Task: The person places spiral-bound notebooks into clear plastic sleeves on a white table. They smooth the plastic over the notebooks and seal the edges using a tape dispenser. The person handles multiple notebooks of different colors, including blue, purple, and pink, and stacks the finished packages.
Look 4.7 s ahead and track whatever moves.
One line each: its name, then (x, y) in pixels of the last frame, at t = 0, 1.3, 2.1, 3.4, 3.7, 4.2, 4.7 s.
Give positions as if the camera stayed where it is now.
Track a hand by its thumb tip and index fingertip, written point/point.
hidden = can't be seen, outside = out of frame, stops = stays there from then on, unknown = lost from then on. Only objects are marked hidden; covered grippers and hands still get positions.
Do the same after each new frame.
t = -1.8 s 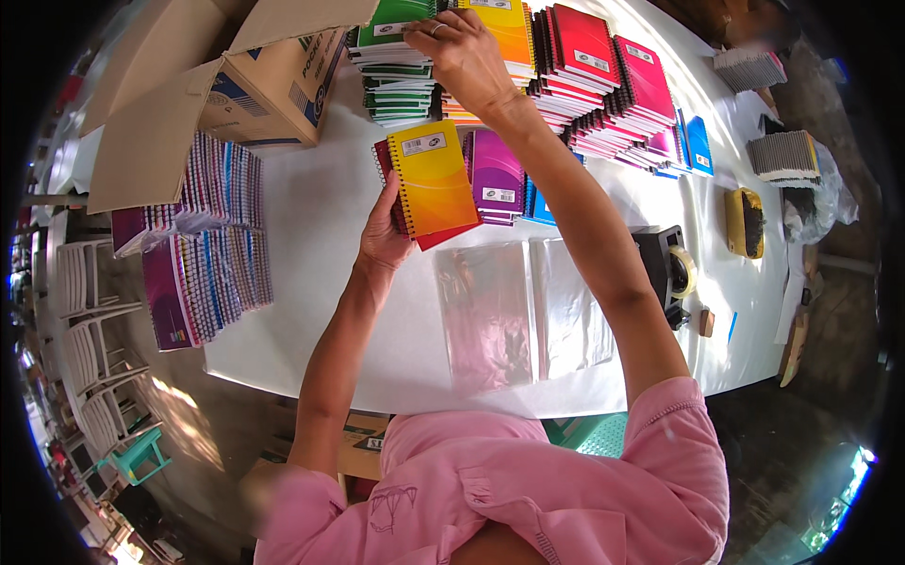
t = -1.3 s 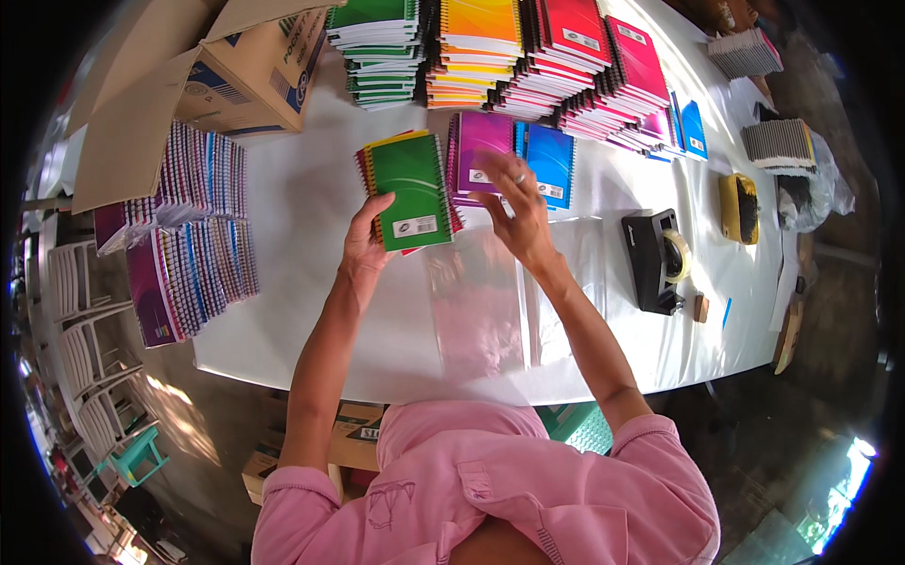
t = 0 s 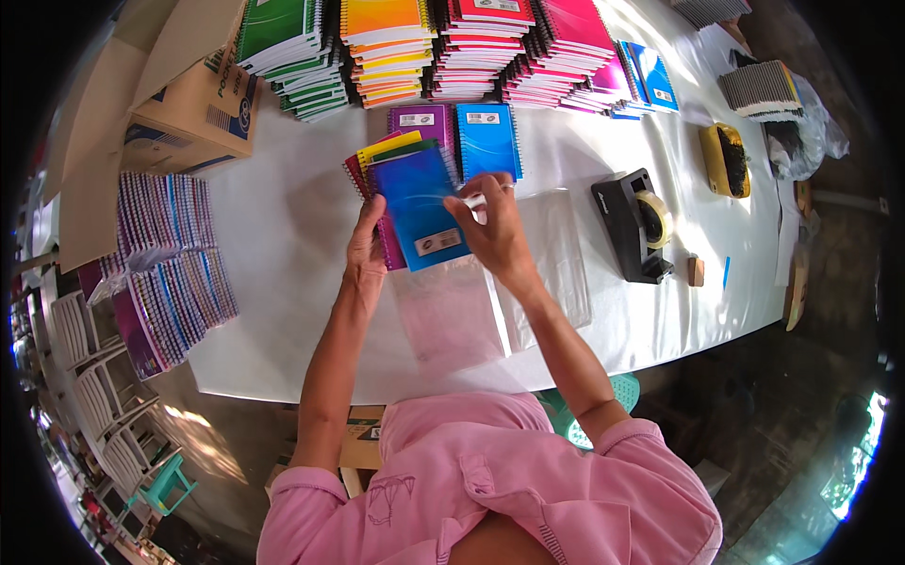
bundle of assorted spiral notebooks: (414, 205) (421, 198) (414, 198) (485, 274) (472, 289) (462, 291) (470, 278)
blue spiral notebook: (423, 209) (457, 232) (455, 230) (524, 311) hidden hidden hidden
purple spiral notebook: (420, 129) (423, 197) (416, 195) hidden hidden hidden hidden
blue spiral notebook: (486, 141) (498, 142) (518, 133) (486, 272) (476, 321) (462, 315) (474, 306)
left hand: (380, 200)/(393, 183) (378, 189)/(399, 174) (373, 189)/(396, 172) (435, 273)/(479, 241) (466, 332)/(440, 217) (472, 322)/(430, 237) (463, 307)/(432, 259)
right hand: (462, 190)/(473, 185) (523, 147)/(532, 149) (542, 131)/(538, 122) (533, 289)/(526, 226) (471, 328)/(498, 252) (460, 320)/(480, 255) (478, 307)/(492, 248)

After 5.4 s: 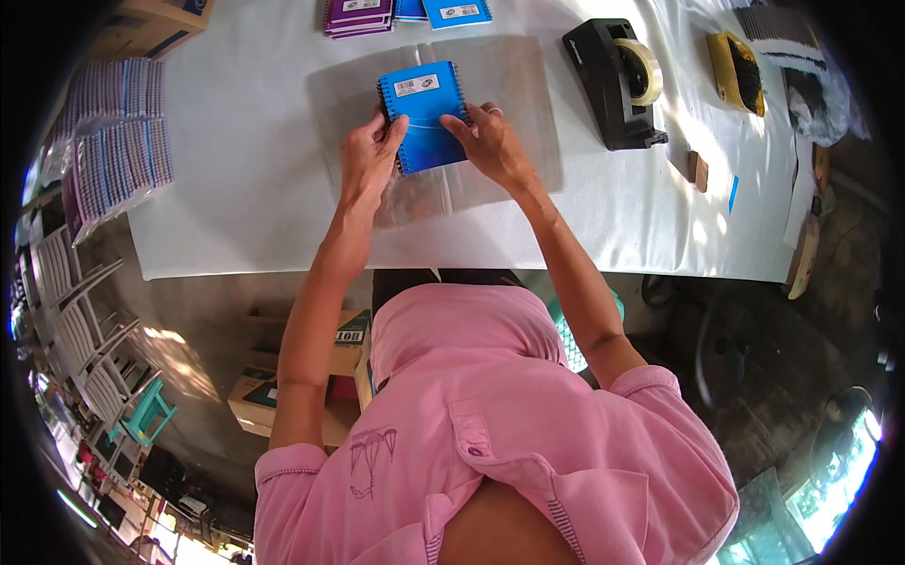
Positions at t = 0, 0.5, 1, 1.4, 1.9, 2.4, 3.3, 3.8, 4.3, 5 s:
clear plastic wrapping sheet: (436, 130) (436, 130) (436, 130) (428, 128) (427, 125) (418, 120) (414, 123) (412, 130) stops
left hand: (405, 117)/(397, 112) (397, 117)/(400, 117) (382, 162)/(367, 126) (367, 150)/(364, 113) (393, 113)/(377, 74) (409, 117)/(383, 70) (374, 130)/(344, 93) (355, 198)/(339, 161) (384, 197)/(376, 168) (351, 183)/(338, 158)
right hand: (443, 119)/(465, 118) (531, 127)/(551, 130) (536, 139)/(559, 142) (529, 159)/(547, 165) (540, 162)/(552, 163) (546, 160)/(551, 155) (422, 156)/(413, 131) (424, 150)/(415, 131) stops

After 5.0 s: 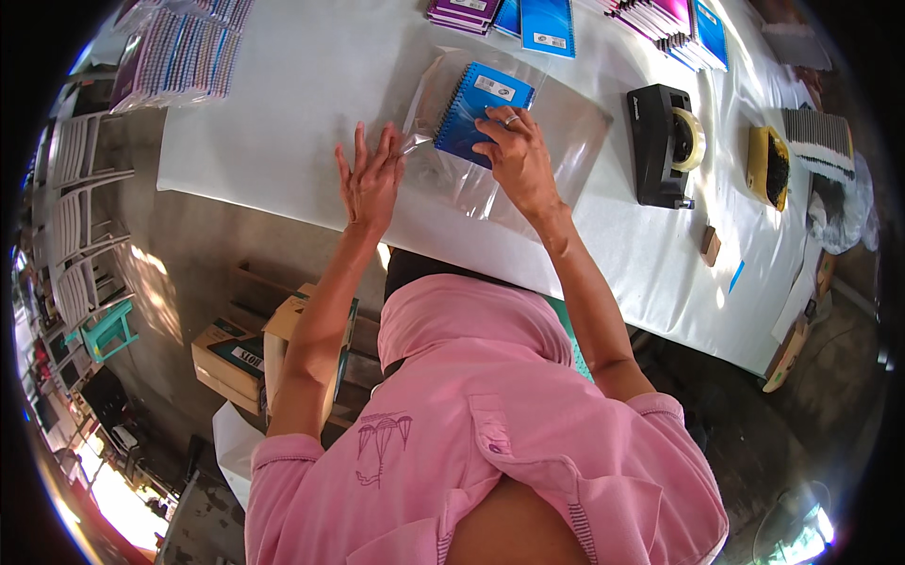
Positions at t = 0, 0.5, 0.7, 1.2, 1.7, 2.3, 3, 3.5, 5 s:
clear plastic wrapping sheet: (470, 130) (475, 124) (469, 120) (488, 123) (483, 122) (484, 122) (486, 122) (488, 126) (486, 129)
left hand: (398, 160)/(396, 132) (389, 142)/(363, 105) (388, 151)/(379, 109) (435, 187)/(455, 140) (464, 104)/(453, 102) (460, 98)/(506, 60) (473, 102)/(511, 104) (479, 104)/(516, 106) (481, 103)/(565, 68)
right hand: (482, 145)/(480, 126) (485, 147)/(482, 127) (483, 148)/(480, 130) (452, 125)/(466, 128) (455, 131)/(467, 132) (463, 134)/(469, 136) (525, 171)/(494, 133) (516, 172)/(478, 136) (677, 253)/(687, 261)

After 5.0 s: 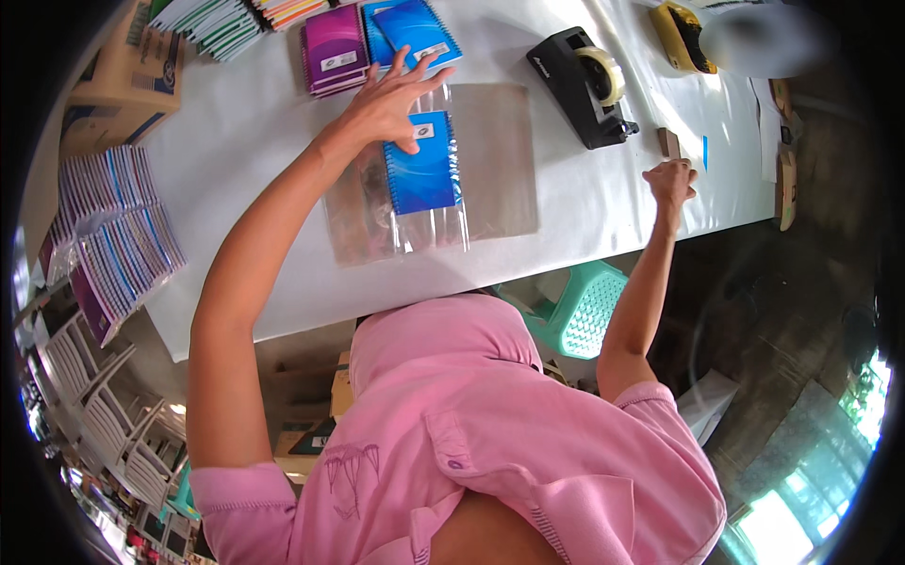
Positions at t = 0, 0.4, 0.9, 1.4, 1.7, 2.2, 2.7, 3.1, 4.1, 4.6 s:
blue spiral notebook: (421, 162) (424, 164) (427, 161) (434, 205) hidden hidden hidden hidden hidden hidden
left hand: (403, 142)/(456, 68) (403, 146)/(458, 70) (403, 125)/(397, 70) (408, 215)/(360, 130) (393, 186)/(390, 111) (382, 213)/(377, 176) (403, 207)/(409, 161) (401, 198)/(422, 167) (402, 181)/(421, 147) (379, 197)/(426, 148)
right hand: (642, 167)/(655, 169) (416, 173)/(428, 155) (420, 167)/(451, 148) (433, 210)/(469, 128) (454, 187)/(462, 119) (467, 206)/(469, 161) (439, 208)/(442, 163) (439, 206)/(441, 165) (440, 160)/(427, 150) (621, 122)/(624, 115)

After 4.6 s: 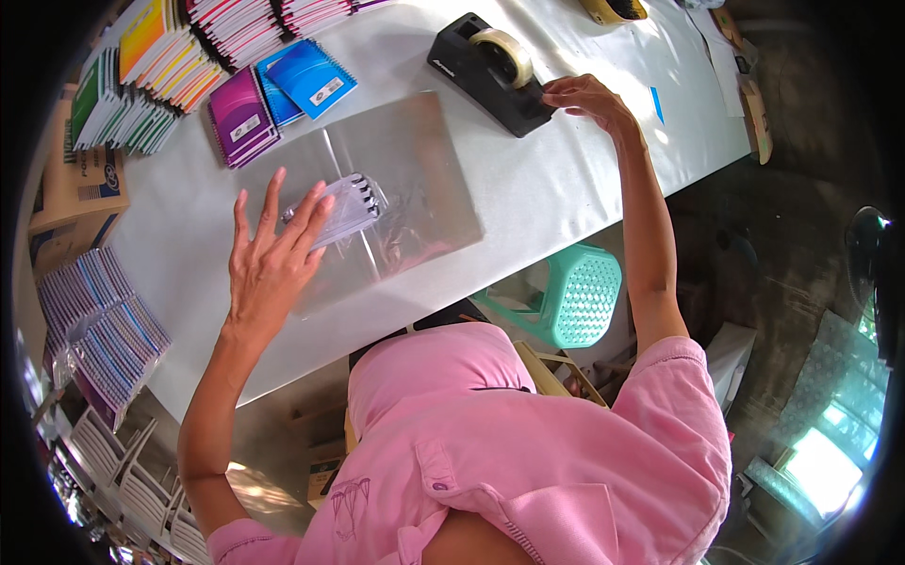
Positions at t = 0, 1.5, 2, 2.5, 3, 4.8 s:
bundle of assorted spiral notebooks: (334, 210) (338, 214) (341, 206) (326, 200) (316, 203) (330, 201)
clear plastic wrapping sheet: (334, 210) (341, 212) (343, 205) (327, 199) (318, 202) (333, 200)
left hand: (307, 252)/(331, 196) (325, 243)/(338, 194) (363, 209)/(371, 129) (293, 257)/(258, 171) (279, 208)/(262, 164) (326, 237)/(324, 208)
right hand: (548, 99)/(552, 91) (346, 230)/(360, 252) (345, 240)/(353, 256) (354, 234)/(361, 157) (386, 195)/(358, 186) (360, 236)/(351, 201)

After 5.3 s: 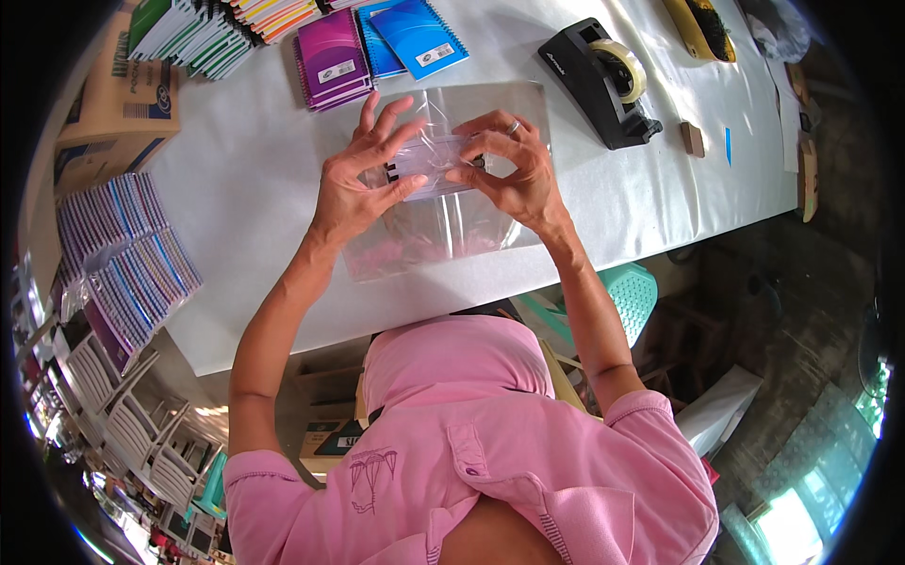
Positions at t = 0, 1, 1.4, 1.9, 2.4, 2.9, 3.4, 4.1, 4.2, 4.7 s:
bundle of assorted spiral notebooks: (431, 165) (438, 175) (416, 176) (435, 171) (454, 178) (457, 213) (172, 301) (99, 328) stops
clear plastic wrapping sheet: (431, 165) (438, 175) (416, 176) (435, 171) (454, 178) (457, 213) (172, 301) (99, 328) stops
left hand: (425, 180)/(426, 131) (403, 207)/(448, 158) (381, 208)/(434, 155) (403, 205)/(446, 156) (429, 202)/(462, 146) (417, 168)/(429, 136) (441, 191)/(438, 158) (433, 195)/(437, 170) (434, 201)/(441, 173) (418, 162)/(427, 121)
right hand: (450, 179)/(465, 162) (655, 117)/(659, 110) (663, 129)/(652, 127) (609, 160)/(601, 156) (459, 207)/(460, 224) (489, 188)/(478, 187) (150, 312)/(169, 225) (312, 197)/(313, 168) (429, 187)/(433, 168) outside

